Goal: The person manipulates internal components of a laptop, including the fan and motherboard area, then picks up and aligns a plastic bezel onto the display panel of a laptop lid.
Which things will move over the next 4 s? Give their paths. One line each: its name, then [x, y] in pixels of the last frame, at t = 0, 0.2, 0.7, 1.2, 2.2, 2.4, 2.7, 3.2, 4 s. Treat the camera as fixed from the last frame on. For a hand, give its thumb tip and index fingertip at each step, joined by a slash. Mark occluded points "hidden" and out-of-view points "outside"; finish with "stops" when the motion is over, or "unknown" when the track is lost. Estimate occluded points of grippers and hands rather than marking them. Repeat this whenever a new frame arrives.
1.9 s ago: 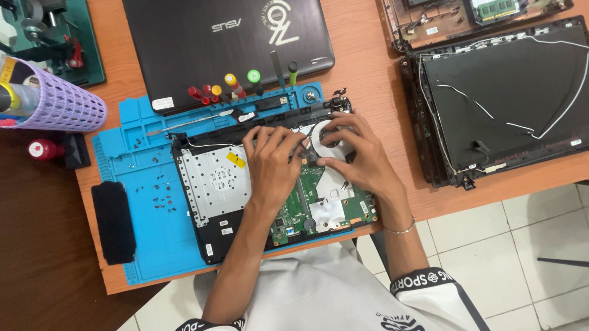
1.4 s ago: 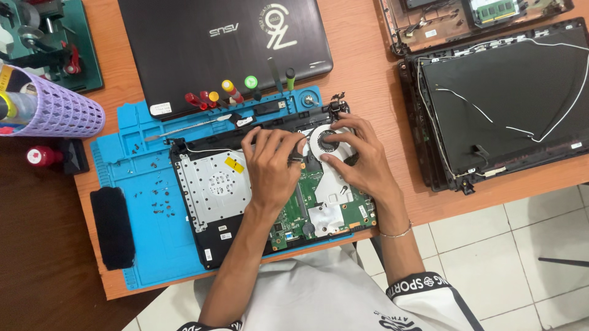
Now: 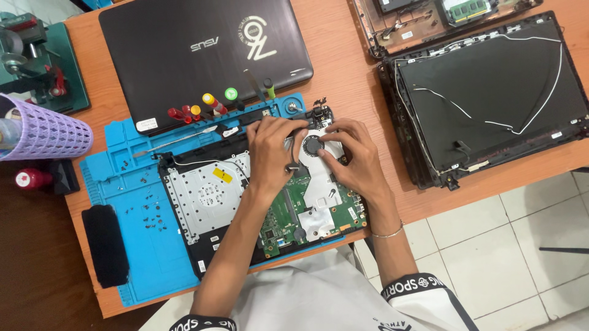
left hand: [306, 133]/[304, 125] [310, 131]/[308, 124] [298, 116]/[296, 109] [311, 138]/[311, 130] [229, 179]/[229, 170] [189, 205]/[178, 194] [189, 219]/[177, 211] [200, 218]/[177, 211] [169, 224]/[169, 212]
right hand: [321, 155]/[323, 140] [320, 154]/[324, 139] [322, 153]/[324, 139] [325, 149]/[327, 137] [328, 157]/[337, 126] [332, 162]/[341, 134] [335, 163]/[344, 140] [333, 163]/[344, 138] [349, 149]/[347, 139]

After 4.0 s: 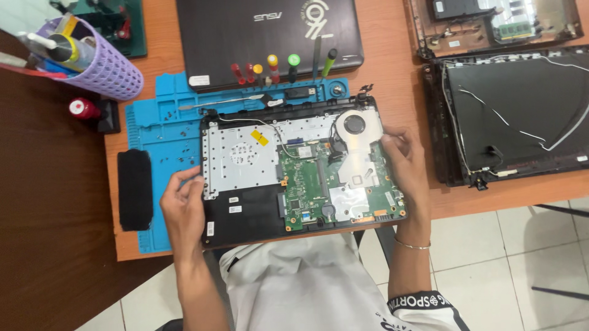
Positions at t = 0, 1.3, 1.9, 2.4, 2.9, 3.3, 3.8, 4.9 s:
thin white antenna wire: [260, 122] [260, 122] [260, 122] [260, 122] [260, 122] [260, 122] [260, 122] [258, 139]
left hand: [200, 180]/[201, 169] [196, 181]/[196, 159] [198, 187]/[199, 164] [198, 189]/[199, 166] [201, 183]/[201, 162] [214, 190]/[210, 183] [218, 193]/[208, 190] [260, 173]/[254, 159]
right hand: [384, 138]/[383, 130] [389, 145]/[382, 130] [389, 148]/[384, 133] [388, 154]/[383, 134] [387, 153]/[384, 132] [382, 155]/[383, 132] [379, 155]/[378, 134] [296, 175]/[296, 169]

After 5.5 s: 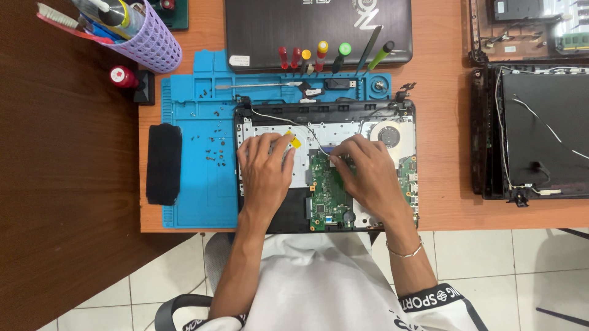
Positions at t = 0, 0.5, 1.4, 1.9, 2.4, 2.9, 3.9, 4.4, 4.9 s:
laptop base with green motherboard and fan: [327, 167] [327, 167] [327, 167] [327, 167] [327, 169] [326, 184] [323, 195] [319, 195] [320, 192]
thin white antenna wire: [296, 123] [300, 116] [299, 91] [299, 99] stops
black display cable: [362, 122] [362, 122] [362, 122] [362, 122] [362, 122] [362, 122] [362, 122] [382, 138] [386, 138]
left hand: [293, 153]/[291, 137] [285, 138]/[280, 122] [283, 130]/[270, 105] [260, 154]/[243, 132] [248, 173]/[234, 161] [245, 176]/[232, 175] [239, 180]/[234, 186] stops
right hand: [334, 161]/[335, 156] [349, 124]/[355, 122] [350, 126]/[352, 105] [396, 140]/[410, 118] [406, 153]/[417, 137] [407, 163]/[417, 146] [395, 177]/[411, 158] [368, 182]/[377, 175] [366, 181]/[368, 169]

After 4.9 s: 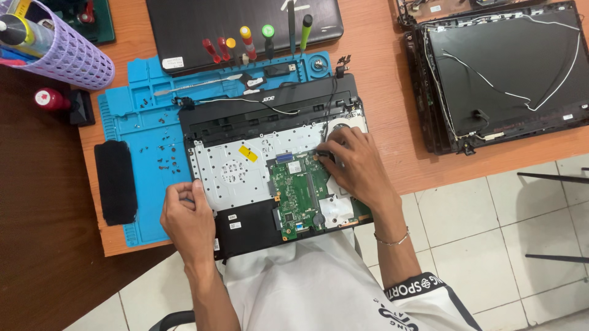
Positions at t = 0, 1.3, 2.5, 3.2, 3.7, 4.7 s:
laptop base with green motherboard and fan: [281, 181] [285, 177] [287, 182] [280, 176] [287, 143] outside
thin white antenna wire: [247, 100] [240, 94] [234, 86] [234, 86] hidden hidden
black display cable: [329, 115] [297, 78] [297, 78] [297, 78] hidden hidden
left hand: [198, 182]/[195, 190] [199, 180]/[196, 189] [198, 185]/[195, 191] [184, 178]/[183, 183] [177, 149]/[184, 147] [252, 2]/[261, 26]
right hand: [321, 161]/[319, 149] [291, 108]/[293, 100] [358, 137]/[370, 122] [364, 152]/[372, 111] [371, 129]/[387, 78] outside

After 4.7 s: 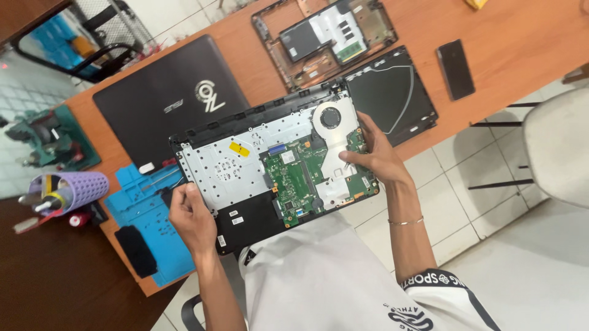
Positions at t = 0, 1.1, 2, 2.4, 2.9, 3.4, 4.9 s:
laptop base with green motherboard and fan: [276, 165] [327, 83] [329, 67] [330, 68] [332, 69] [332, 67] [333, 73]
left hand: [191, 186]/[201, 189] [255, 113]/[251, 105] [271, 95]/[264, 89] [273, 96]/[268, 92] [274, 98]/[268, 89] [274, 96]/[266, 88] [264, 109]/[266, 121]
right hand: [340, 158]/[347, 114] [376, 84]/[383, 52] [374, 63]/[388, 37] [374, 63]/[387, 37] [383, 59]/[389, 38] [384, 58]/[389, 34] [387, 69]/[387, 77]

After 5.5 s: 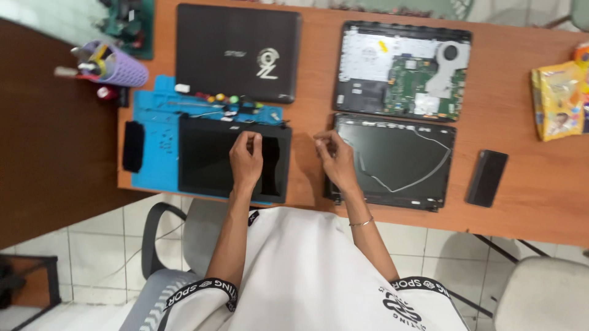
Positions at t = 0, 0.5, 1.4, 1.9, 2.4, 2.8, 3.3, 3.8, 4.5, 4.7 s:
Acer laptop screen with black bezel: [234, 159] [233, 176] [218, 191] [209, 198] [218, 195] [220, 196] [222, 191] stops
left hand: [258, 135]/[258, 140] [209, 173]/[204, 166] [183, 191]/[173, 183] [222, 204]/[211, 180] [226, 199]/[211, 174] [222, 197]/[203, 172] [236, 188]/[206, 164] [291, 180]/[275, 148] [284, 217]/[284, 189] [284, 232]/[293, 221]
right hand: [318, 142]/[317, 141] [288, 169]/[297, 154] [293, 162]/[302, 164] [290, 161]/[297, 160] [297, 157]/[306, 158] [296, 159]/[306, 160] [298, 160]/[305, 158] [309, 167]/[305, 156] [313, 170]/[307, 158] [299, 176]/[302, 159]

